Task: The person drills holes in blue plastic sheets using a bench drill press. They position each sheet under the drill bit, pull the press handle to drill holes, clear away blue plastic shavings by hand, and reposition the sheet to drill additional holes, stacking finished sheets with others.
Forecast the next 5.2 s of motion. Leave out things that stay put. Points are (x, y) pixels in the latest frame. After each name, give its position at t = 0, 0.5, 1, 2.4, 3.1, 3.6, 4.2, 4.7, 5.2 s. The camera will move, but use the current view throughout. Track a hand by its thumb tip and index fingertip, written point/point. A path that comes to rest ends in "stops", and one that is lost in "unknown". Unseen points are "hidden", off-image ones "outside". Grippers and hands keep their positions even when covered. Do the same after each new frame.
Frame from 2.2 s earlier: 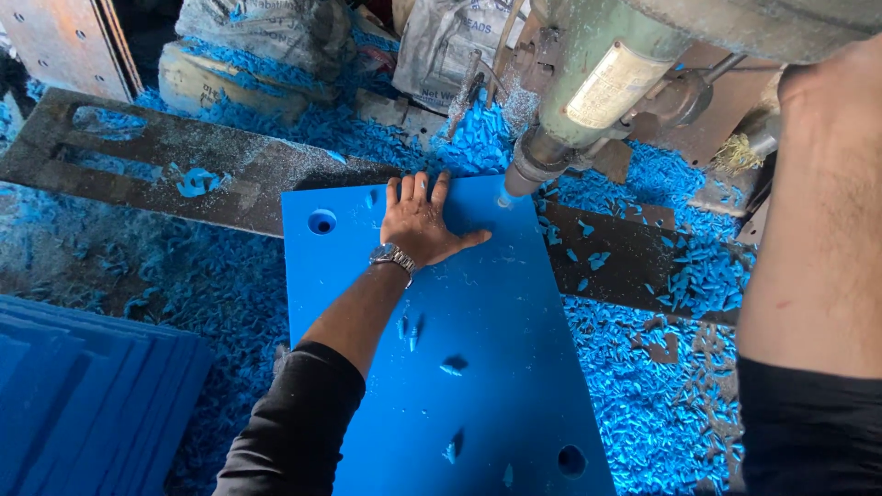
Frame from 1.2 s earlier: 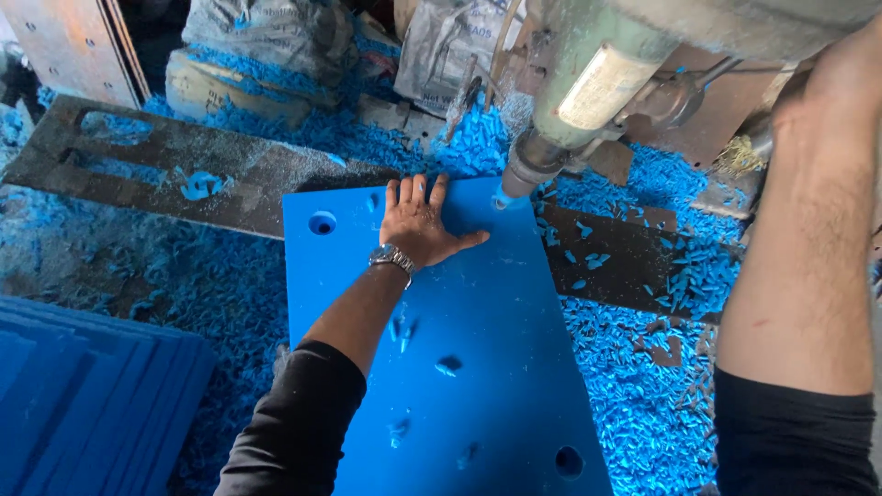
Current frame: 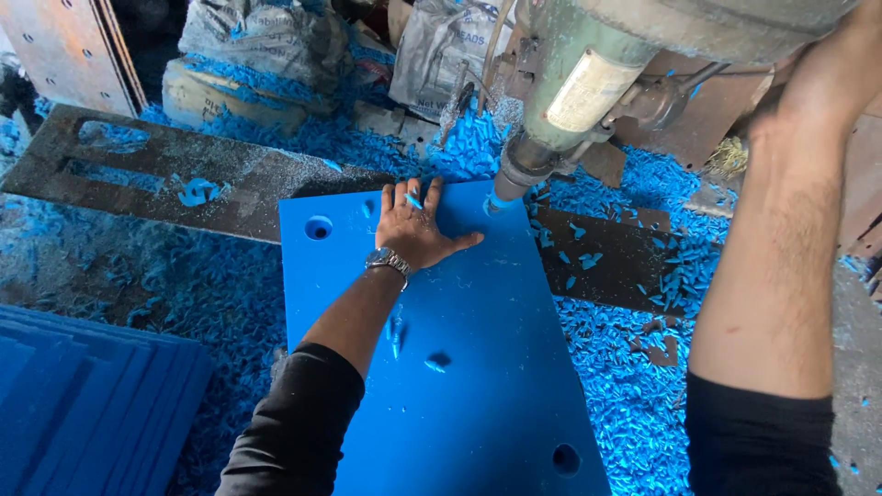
metal drill press feed handle: (703, 74) (704, 73) (701, 73) (731, 73) (737, 75) (737, 82) (741, 90) (737, 92) (731, 98)
right hand: outside/(812, 0) (869, 2)/(818, 14) outside outside/(837, 14) outside/(854, 8) outside/(843, 43) outside/(839, 62) outside/(837, 64) (873, 85)/(824, 93)

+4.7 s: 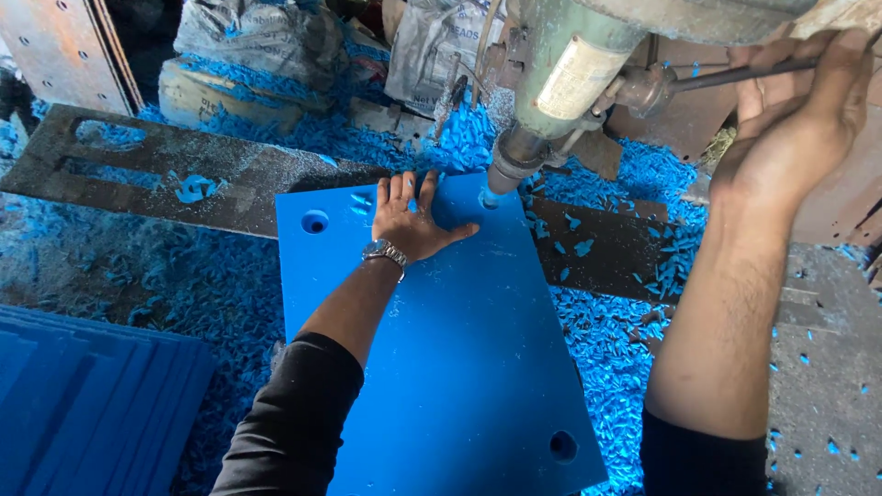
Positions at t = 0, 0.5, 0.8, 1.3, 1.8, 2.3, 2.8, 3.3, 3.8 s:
metal drill press feed handle: (719, 79) (713, 84) (716, 91) (712, 91) (709, 95) (710, 102) (707, 103) (706, 116) (698, 118)
right hand: (858, 50)/(814, 48) (845, 66)/(801, 76) (845, 77)/(808, 69) (838, 87)/(804, 73) (837, 94)/(795, 96) (830, 112)/(791, 109) (828, 117)/(784, 115) (819, 139)/(771, 138) (806, 158)/(769, 150)

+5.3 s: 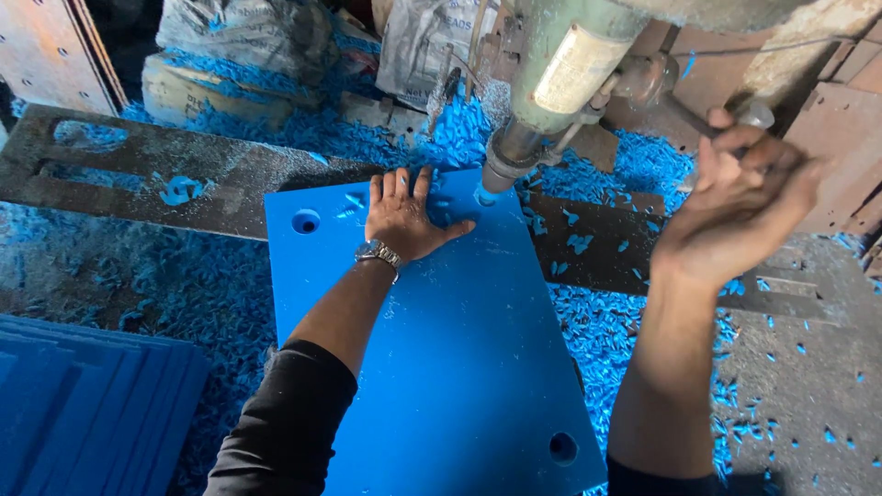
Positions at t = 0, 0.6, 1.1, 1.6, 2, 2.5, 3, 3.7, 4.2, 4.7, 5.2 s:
blue plastic sheet with corner holes: (426, 344) (426, 339) (424, 337) (428, 342) (427, 336) (434, 346) (427, 395) stops
metal drill press feed handle: (689, 117) (675, 102) (684, 107) (686, 114) (694, 83) (645, 95) (626, 161) stops
left hand: (469, 223)/(421, 164) (468, 221)/(422, 162) (468, 221)/(421, 162) (469, 223)/(423, 164) (468, 223)/(419, 165) (471, 227)/(425, 164) (480, 297)/(445, 223) (476, 298)/(452, 231) (467, 285)/(446, 241) stops
right hand: (812, 162)/(755, 157) (790, 171)/(738, 176) (776, 176)/(735, 172) (762, 186)/(742, 173) (787, 162)/(758, 151) (674, 87)/(628, 110) (504, 256)/(516, 262) (508, 244)/(512, 241) (515, 268)/(513, 255) stops

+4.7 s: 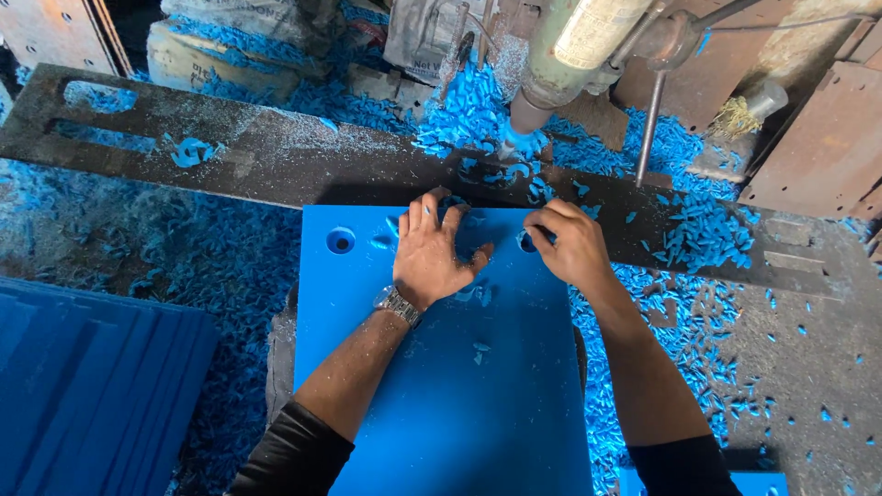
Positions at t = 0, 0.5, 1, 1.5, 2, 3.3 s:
blue plastic sheet with corner holes: (438, 372) (436, 370) (435, 371) (430, 374) (428, 377) (452, 356)
left hand: (483, 250)/(464, 213) (480, 249)/(463, 212) (481, 250)/(463, 214) (480, 251)/(461, 214) (477, 255)/(460, 219) (271, 209)/(224, 192)
right hand: (529, 226)/(527, 226) (528, 230)/(529, 229) (514, 232)/(532, 235) (510, 261)/(516, 263) (537, 244)/(543, 236) (616, 383)/(612, 387)

